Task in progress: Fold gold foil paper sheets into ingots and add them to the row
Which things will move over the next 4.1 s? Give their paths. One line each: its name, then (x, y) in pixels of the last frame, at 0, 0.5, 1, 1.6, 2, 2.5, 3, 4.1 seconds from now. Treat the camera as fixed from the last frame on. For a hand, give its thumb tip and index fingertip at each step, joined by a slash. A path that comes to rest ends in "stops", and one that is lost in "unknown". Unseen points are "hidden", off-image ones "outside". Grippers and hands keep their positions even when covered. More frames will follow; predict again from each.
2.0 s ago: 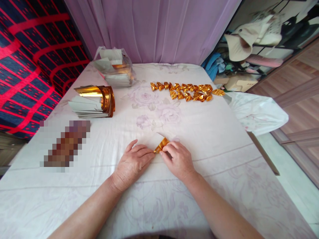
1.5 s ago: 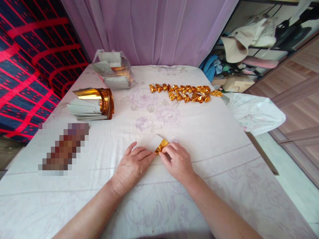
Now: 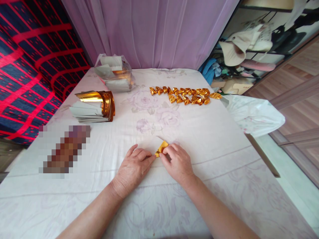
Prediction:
right hand: (163, 153)/(164, 156) (163, 153)/(164, 156) (164, 153)/(162, 155) (164, 153)/(162, 154) (165, 152)/(162, 153) (165, 151)/(161, 153) (164, 151)/(157, 151) (165, 161)/(158, 156)

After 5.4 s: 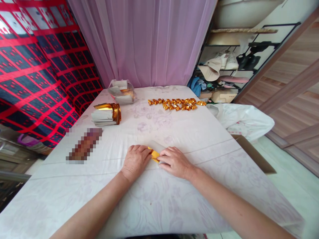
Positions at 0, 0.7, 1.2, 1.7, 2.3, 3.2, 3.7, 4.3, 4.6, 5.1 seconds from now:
left hand: (151, 154)/(151, 152) (154, 158)/(154, 154) (156, 160)/(154, 155) (155, 157)/(155, 155) (152, 156)/(155, 155) (150, 160)/(157, 154) stops
right hand: (159, 164)/(158, 161) (158, 162)/(157, 159) (158, 158)/(157, 159) (160, 155)/(159, 158) (160, 153)/(162, 157) stops

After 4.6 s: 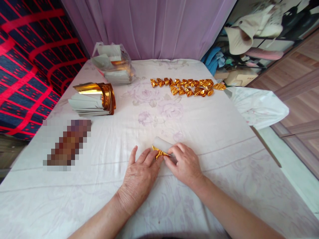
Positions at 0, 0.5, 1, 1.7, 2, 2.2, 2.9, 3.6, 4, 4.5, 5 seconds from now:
right hand: (167, 155)/(169, 155) (169, 154)/(169, 155) (170, 154)/(168, 157) (173, 157)/(167, 157) (167, 156)/(167, 158) (167, 155)/(168, 158) (167, 156)/(168, 158) (165, 157)/(167, 157) (163, 157)/(167, 157) (162, 158)/(167, 157) (168, 165)/(162, 157)

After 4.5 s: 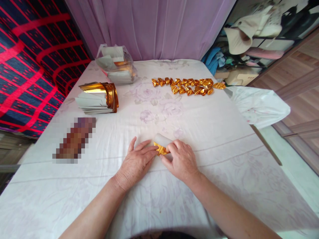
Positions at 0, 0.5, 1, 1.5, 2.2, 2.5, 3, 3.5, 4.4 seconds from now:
left hand: (153, 157)/(159, 153) (156, 162)/(160, 156) (156, 162)/(160, 157) (156, 161)/(163, 153) (154, 159)/(159, 150) (155, 159)/(159, 147) (150, 154)/(154, 147) (151, 155)/(154, 147) (165, 165)/(167, 153)
right hand: (162, 154)/(167, 153) (168, 161)/(163, 153) (173, 160)/(167, 154) (173, 152)/(169, 145) (167, 150)/(163, 145) (166, 154)/(160, 148) (168, 156)/(161, 149) (167, 155)/(160, 148) (170, 152)/(163, 149)

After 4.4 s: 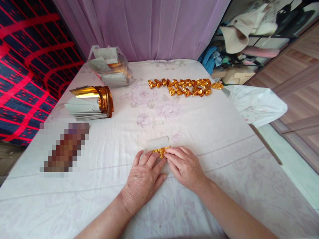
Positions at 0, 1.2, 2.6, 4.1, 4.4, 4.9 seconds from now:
left hand: (165, 172)/(166, 158) (160, 165)/(164, 156) (158, 159)/(158, 157) (151, 152)/(152, 149) (151, 153)/(154, 148) (151, 153)/(153, 152)
right hand: (170, 158)/(162, 155) (171, 151)/(167, 148) (162, 163)/(162, 155) (163, 144)/(164, 148) stops

